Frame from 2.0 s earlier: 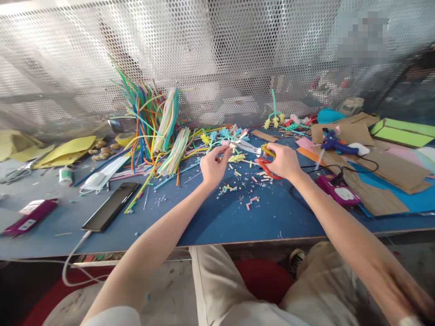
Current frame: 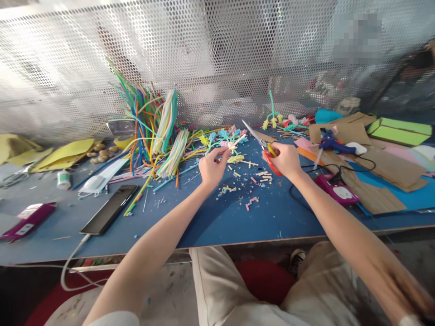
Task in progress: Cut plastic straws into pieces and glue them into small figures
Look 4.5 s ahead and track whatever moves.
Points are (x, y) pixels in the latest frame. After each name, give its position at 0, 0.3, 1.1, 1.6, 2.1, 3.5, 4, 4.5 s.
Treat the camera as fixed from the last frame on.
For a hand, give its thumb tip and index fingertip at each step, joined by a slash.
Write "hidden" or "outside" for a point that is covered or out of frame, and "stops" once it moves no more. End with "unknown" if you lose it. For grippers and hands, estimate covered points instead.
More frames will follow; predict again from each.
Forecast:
red and yellow scissors: (265, 148) (272, 145) (287, 157) stops
small pale straw figure: (235, 145) (239, 151) (245, 161) stops
left hand: (229, 151)/(228, 151) (233, 156)/(233, 155) (243, 166)/(244, 164) (244, 167)/(245, 164) (244, 167)/(245, 165) (242, 165)/(242, 162) stops
right hand: (263, 153)/(273, 159) (271, 153)/(279, 153) (250, 166)/(246, 163) (254, 160)/(253, 163) (252, 165)/(250, 163) (255, 158)/(260, 153) (253, 160)/(257, 151) (254, 160)/(260, 154)

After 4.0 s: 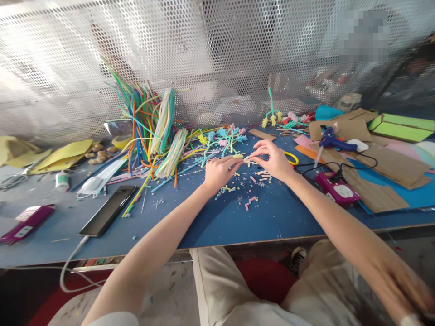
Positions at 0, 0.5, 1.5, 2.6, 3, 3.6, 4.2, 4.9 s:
right hand: (251, 159)/(255, 150) (253, 159)/(258, 152) (255, 159)/(250, 145) (253, 160)/(251, 148) (253, 159)/(251, 149) (253, 161)/(250, 150) (253, 162)/(252, 162) (254, 159)/(249, 158)

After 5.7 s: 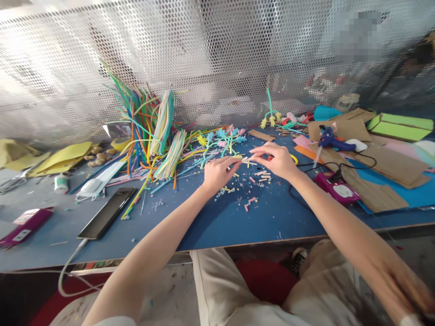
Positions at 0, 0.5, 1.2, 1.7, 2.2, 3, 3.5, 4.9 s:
small pale straw figure: (246, 161) (246, 161) (246, 163) (252, 199) stops
left hand: (239, 163)/(240, 161) (240, 165)/(240, 163) (238, 166)/(239, 167) (242, 171)/(242, 172) (240, 164)/(240, 162) stops
right hand: (254, 159)/(250, 154) (253, 161)/(249, 156) (257, 155)/(254, 151) (261, 144)/(253, 144) (269, 138)/(245, 148) (266, 141)/(244, 149) (267, 140)/(245, 148) (263, 146)/(246, 147)

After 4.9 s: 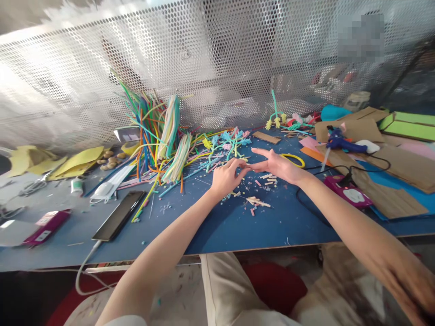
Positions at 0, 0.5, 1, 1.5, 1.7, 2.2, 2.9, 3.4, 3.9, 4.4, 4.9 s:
small pale straw figure: (258, 202) (258, 202) (258, 202) (258, 202) (258, 202) (258, 202) (258, 202) (258, 202) (259, 202) (255, 178) (249, 159)
left hand: (248, 169)/(245, 165) (245, 168)/(246, 167) (249, 173)/(245, 174) (249, 180)/(244, 183) (249, 182)/(244, 185) (250, 183)/(244, 185) (249, 185)/(242, 188) (243, 198)/(244, 199) (243, 202)/(245, 200) (246, 179)/(247, 180) (239, 164)/(240, 165)
right hand: (269, 150)/(252, 151) (267, 154)/(252, 152) (261, 168)/(260, 172) (259, 175)/(260, 179) (259, 176)/(261, 179) (260, 188)/(268, 187) (263, 198)/(268, 195) (258, 180)/(266, 180) (259, 181)/(264, 182) (261, 165)/(264, 169) (260, 163)/(260, 162)

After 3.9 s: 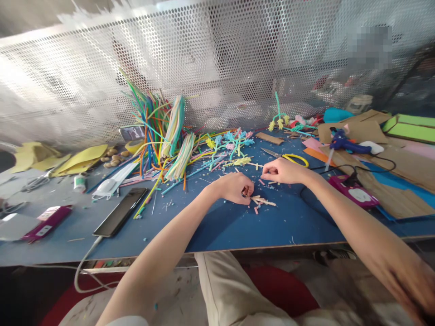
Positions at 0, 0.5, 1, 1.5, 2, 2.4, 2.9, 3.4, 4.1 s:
small pale straw figure: (262, 200) (259, 176) (253, 157) (253, 161) (255, 165) stops
left hand: (247, 199)/(248, 198) (250, 177)/(251, 178) (244, 162)/(244, 162) (244, 165)/(245, 164) (250, 168)/(249, 168) stops
right hand: (263, 179)/(268, 180) (265, 163)/(268, 168) (265, 160)/(264, 161) (265, 161)/(265, 164) (262, 166)/(261, 165) (262, 165)/(262, 166) stops

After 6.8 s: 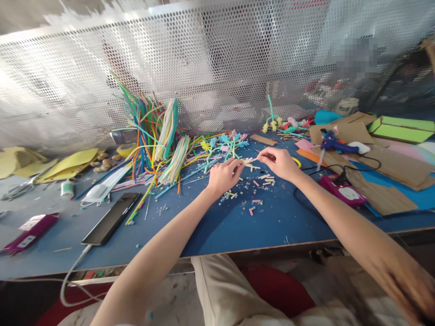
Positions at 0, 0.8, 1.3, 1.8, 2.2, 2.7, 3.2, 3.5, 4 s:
small pale straw figure: (249, 160) (253, 167) (255, 167) (254, 167) (252, 166) stops
blue hot glue gun: (334, 143) (334, 143) (334, 143) (323, 135) (304, 121) (279, 161) stops
right hand: (259, 158)/(260, 160) (290, 145)/(294, 144) (338, 149)/(338, 140) unknown

